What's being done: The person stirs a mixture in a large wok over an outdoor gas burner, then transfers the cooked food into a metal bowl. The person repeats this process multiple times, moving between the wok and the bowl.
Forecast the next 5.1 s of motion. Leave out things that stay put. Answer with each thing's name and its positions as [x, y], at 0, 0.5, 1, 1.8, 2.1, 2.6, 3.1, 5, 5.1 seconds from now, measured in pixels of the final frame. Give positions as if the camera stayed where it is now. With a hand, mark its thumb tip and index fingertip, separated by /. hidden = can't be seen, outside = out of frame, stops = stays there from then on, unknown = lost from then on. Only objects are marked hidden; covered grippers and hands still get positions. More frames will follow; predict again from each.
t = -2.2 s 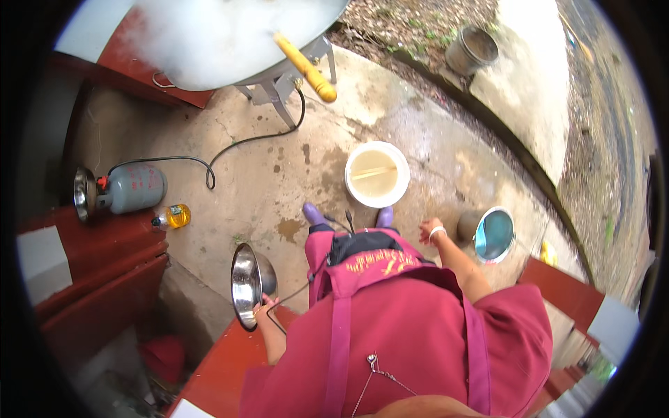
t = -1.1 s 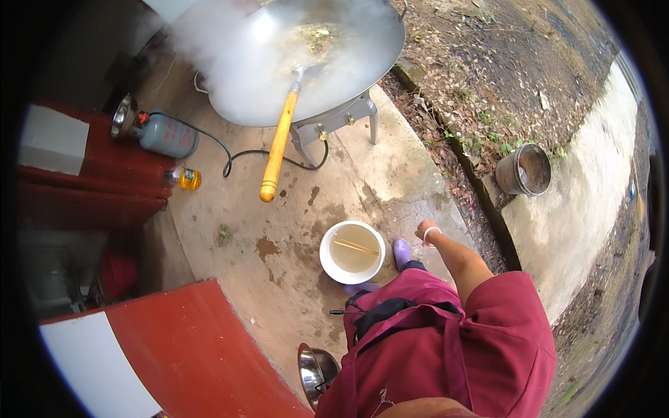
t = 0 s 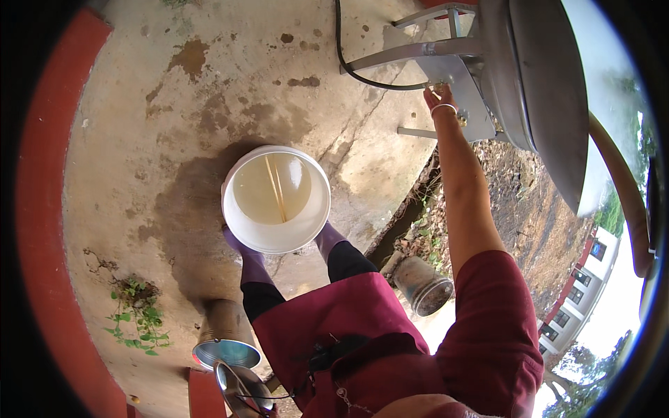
stainless steel bowl: [243, 391] [246, 388] [217, 381] [62, 307] [66, 281] [173, 322] [188, 341] [619, 142] [622, 142]
long wooden-handled metal spatula: [612, 157] [612, 157] [612, 157] [628, 251] [626, 239] [620, 220] [587, 173] [628, 228] [633, 235]
left hand: [249, 389]/[248, 386] [252, 379]/[252, 376] [223, 372]/[223, 371] [100, 355]/[103, 359] [114, 357]/[120, 356] [213, 391]/[220, 382] [235, 405]/[237, 394] [611, 191]/[599, 180] [618, 181]/[602, 179]
right hand: [445, 84]/[437, 90] [452, 86]/[443, 83] [454, 127]/[420, 127] [617, 304]/[612, 299] [621, 296]/[626, 282] [633, 253]/[634, 243] [591, 217]/[593, 199] [601, 305]/[604, 290] [600, 319]/[606, 303]

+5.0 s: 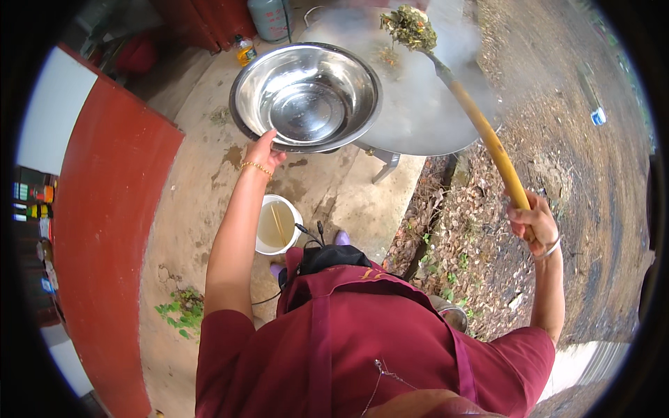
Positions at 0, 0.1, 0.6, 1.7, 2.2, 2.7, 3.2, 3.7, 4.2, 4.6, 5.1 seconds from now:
long wooden-handled metal spatula: [469, 109] [463, 104] [402, 132] [501, 111] [439, 111] [441, 115] [452, 114] [464, 104] [412, 142] [448, 109] [504, 117]
left hand: [274, 129]/[276, 130] [274, 123]/[279, 128] [278, 114]/[285, 125] [265, 129]/[268, 133] [262, 133]/[264, 137] [261, 132]/[259, 138] [263, 130]/[259, 139] [266, 128]/[263, 138] [269, 125]/[268, 137] [267, 129]/[264, 140] [264, 130]/[262, 137]
right hand: [513, 215]/[508, 196] [518, 232]/[513, 207] [475, 235]/[472, 203] [537, 136]/[531, 126] [468, 138]/[468, 127] [473, 156]/[471, 143] [486, 178]/[486, 159] [517, 209]/[515, 175] [493, 236]/[494, 195] [534, 211]/[533, 174] [564, 142]/[552, 123]

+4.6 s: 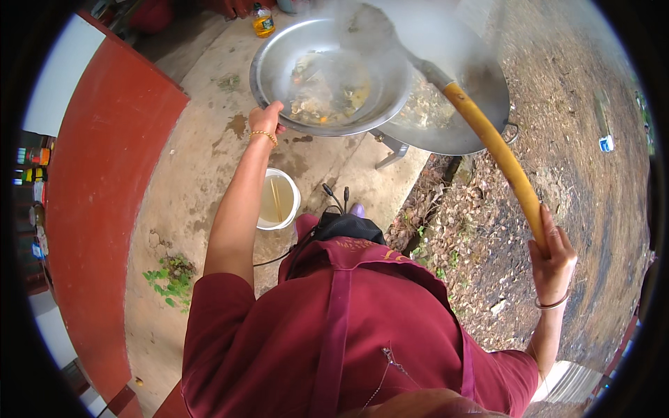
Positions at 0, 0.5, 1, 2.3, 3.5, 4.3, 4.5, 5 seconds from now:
long wooden-handled metal spatula: [468, 112] [524, 127] [484, 119] [472, 143] [437, 125] [458, 105] [480, 95] [512, 114]
right hand: [540, 237]/[547, 204] [578, 174]/[570, 152] [530, 163]/[521, 140] [490, 224]/[497, 199] [511, 257]/[517, 208] [537, 231]/[535, 197] [543, 232]/[552, 196] [536, 171]/[539, 150]

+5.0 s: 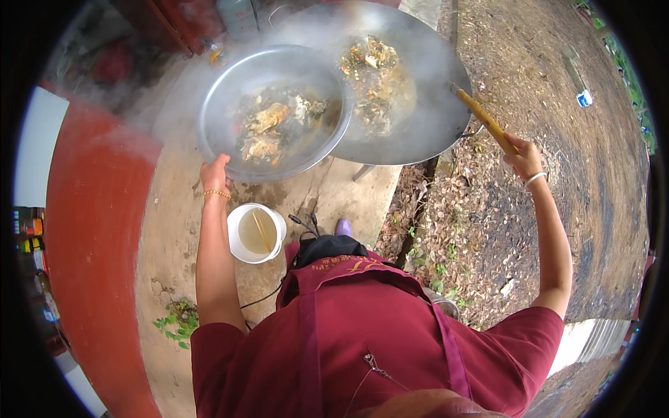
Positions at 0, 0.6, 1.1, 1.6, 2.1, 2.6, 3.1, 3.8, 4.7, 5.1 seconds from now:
long wooden-handled metal spatula: [469, 102] [410, 85] [424, 100] [446, 104] [394, 137] [399, 139] [422, 108] [450, 131] [443, 122] [436, 111]
right hand: [507, 158]/[506, 134] [437, 134]/[438, 115] [455, 161]/[458, 141] [504, 205]/[505, 170] [495, 269]/[498, 220] [503, 249]/[493, 224] [505, 233]/[509, 198] [479, 181]/[481, 160] [487, 199]/[490, 172] [522, 231]/[521, 188]

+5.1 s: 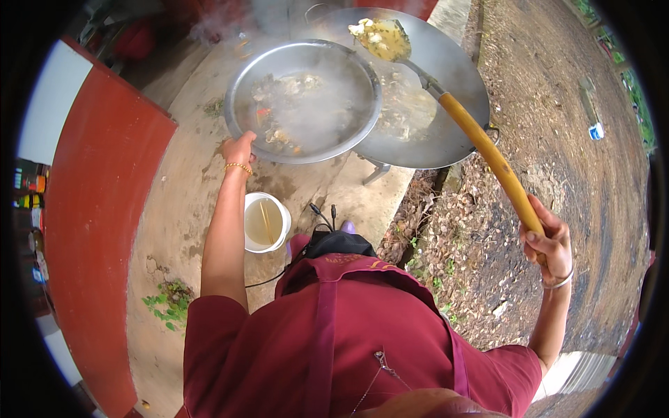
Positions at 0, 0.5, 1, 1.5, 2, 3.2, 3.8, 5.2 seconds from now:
long wooden-handled metal spatula: [461, 117] [428, 126] [473, 137] [450, 138] [452, 140] [422, 128] [466, 143] [471, 135]
right hand: [529, 235]/[531, 195] [514, 244]/[511, 212] [506, 215]/[511, 189] [476, 190]/[479, 172] [470, 199]/[476, 181] [508, 243]/[506, 211] [496, 209]/[500, 187] [507, 225]/[513, 197]

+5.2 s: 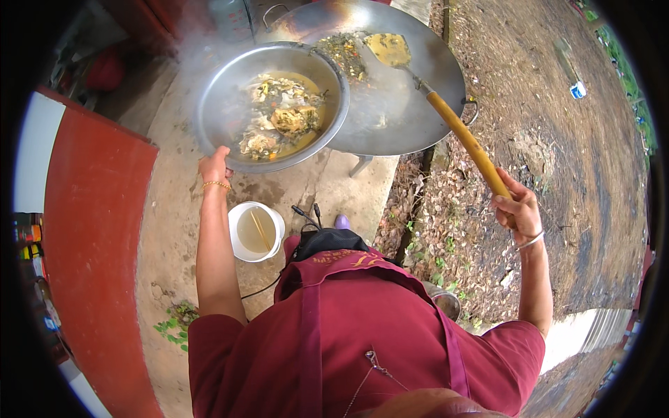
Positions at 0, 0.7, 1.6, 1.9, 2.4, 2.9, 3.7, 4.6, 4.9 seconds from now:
long wooden-handled metal spatula: [445, 113] [387, 118] [460, 121] [438, 128] [426, 126] [438, 113] [380, 115] [428, 111] [422, 119]
right hand: [497, 200]/[499, 170] [493, 229]/[485, 195] [500, 163]/[497, 143] [464, 166]/[464, 148] [457, 187]/[461, 167] [490, 197]/[492, 170] [493, 223]/[486, 189] [459, 169]/[463, 147] [442, 168]/[446, 150]

